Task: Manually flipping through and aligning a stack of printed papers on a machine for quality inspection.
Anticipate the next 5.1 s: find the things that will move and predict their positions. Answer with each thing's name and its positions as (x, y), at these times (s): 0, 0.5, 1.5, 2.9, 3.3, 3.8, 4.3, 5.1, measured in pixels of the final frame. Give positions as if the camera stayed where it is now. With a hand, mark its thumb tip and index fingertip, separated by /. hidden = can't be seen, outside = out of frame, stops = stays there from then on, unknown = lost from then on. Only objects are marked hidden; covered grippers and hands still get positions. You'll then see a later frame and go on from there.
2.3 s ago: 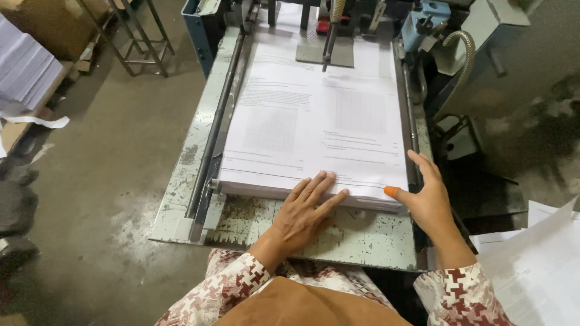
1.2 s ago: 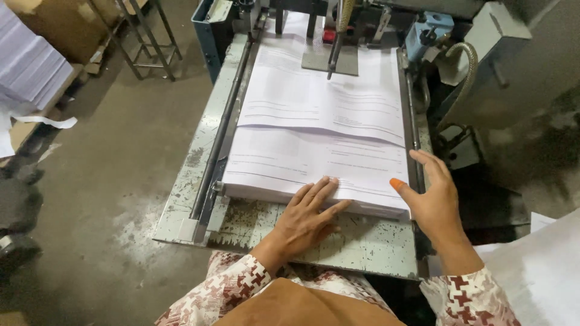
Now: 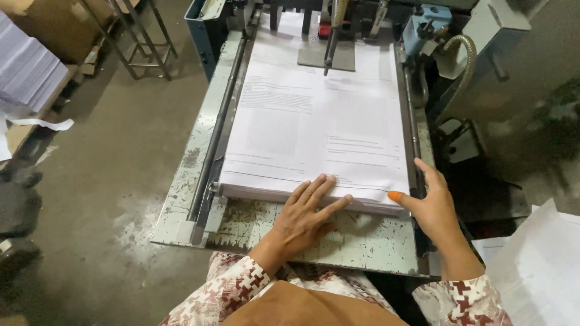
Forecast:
left hand: (334, 224)/(348, 195) (334, 219)/(347, 196) (330, 217)/(345, 195) (332, 219)/(346, 195) (339, 225)/(345, 194) (332, 232)/(342, 194) (339, 215)/(338, 208) (325, 224)/(340, 206)
right hand: (389, 194)/(416, 161) (388, 193)/(415, 161) (388, 187)/(389, 171) (354, 173)/(338, 144) (427, 245)/(392, 221) (317, 97)/(298, 64) (261, 74)/(259, 70) (235, 140)/(233, 122)

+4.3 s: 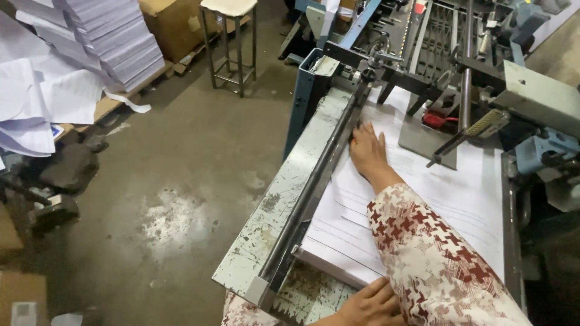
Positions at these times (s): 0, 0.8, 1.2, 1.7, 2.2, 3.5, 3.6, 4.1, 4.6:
left hand: (410, 322)/(407, 311) outside/(417, 316) outside/(428, 309) (391, 314)/(427, 311) (380, 312)/(418, 296) (380, 309)/(408, 302) (381, 309)/(407, 301) (373, 310)/(401, 298) (381, 315)/(411, 304)
right hand: (354, 138)/(350, 132) (324, 205)/(323, 183) (402, 249)/(379, 217) (406, 221)/(400, 213) (470, 323)/(498, 288) (461, 305)/(503, 290) (466, 310)/(503, 291) outside/(507, 299) (468, 318)/(501, 293)

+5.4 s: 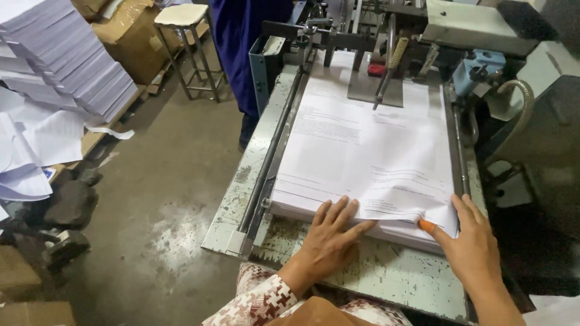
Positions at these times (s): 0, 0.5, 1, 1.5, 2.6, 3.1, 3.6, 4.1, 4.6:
right hand: (423, 221)/(456, 196) (434, 227)/(456, 197) (432, 230)/(457, 197) (424, 225)/(453, 199) (383, 239)/(395, 206) (428, 245)/(433, 226) (438, 229)/(461, 203) stops

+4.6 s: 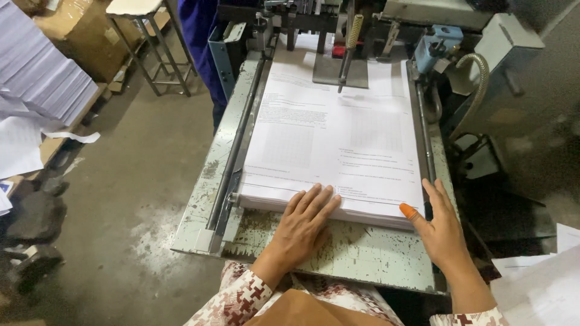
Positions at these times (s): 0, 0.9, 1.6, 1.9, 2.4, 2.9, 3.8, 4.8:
left hand: (325, 226)/(338, 197) (330, 231)/(349, 206) (335, 235)/(351, 206) (346, 239)/(345, 206) (333, 228)/(352, 205) (339, 231)/(352, 204) (328, 223)/(351, 203) (332, 225)/(350, 203)
right hand: (405, 206)/(427, 179) (399, 206)/(428, 177) (392, 205)/(428, 179) (336, 248)/(338, 225) (354, 237)/(351, 220) stops

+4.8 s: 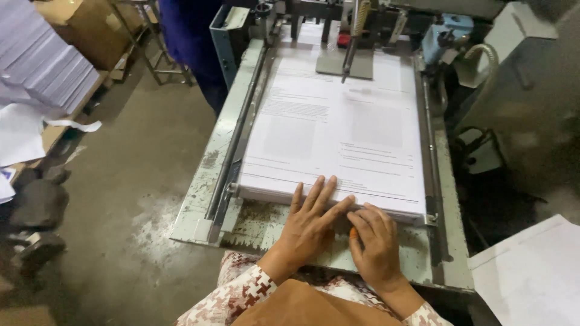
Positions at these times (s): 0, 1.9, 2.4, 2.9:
left hand: (333, 218)/(352, 196) (317, 221)/(341, 194) (325, 223)/(348, 193) (324, 223)/(344, 198)

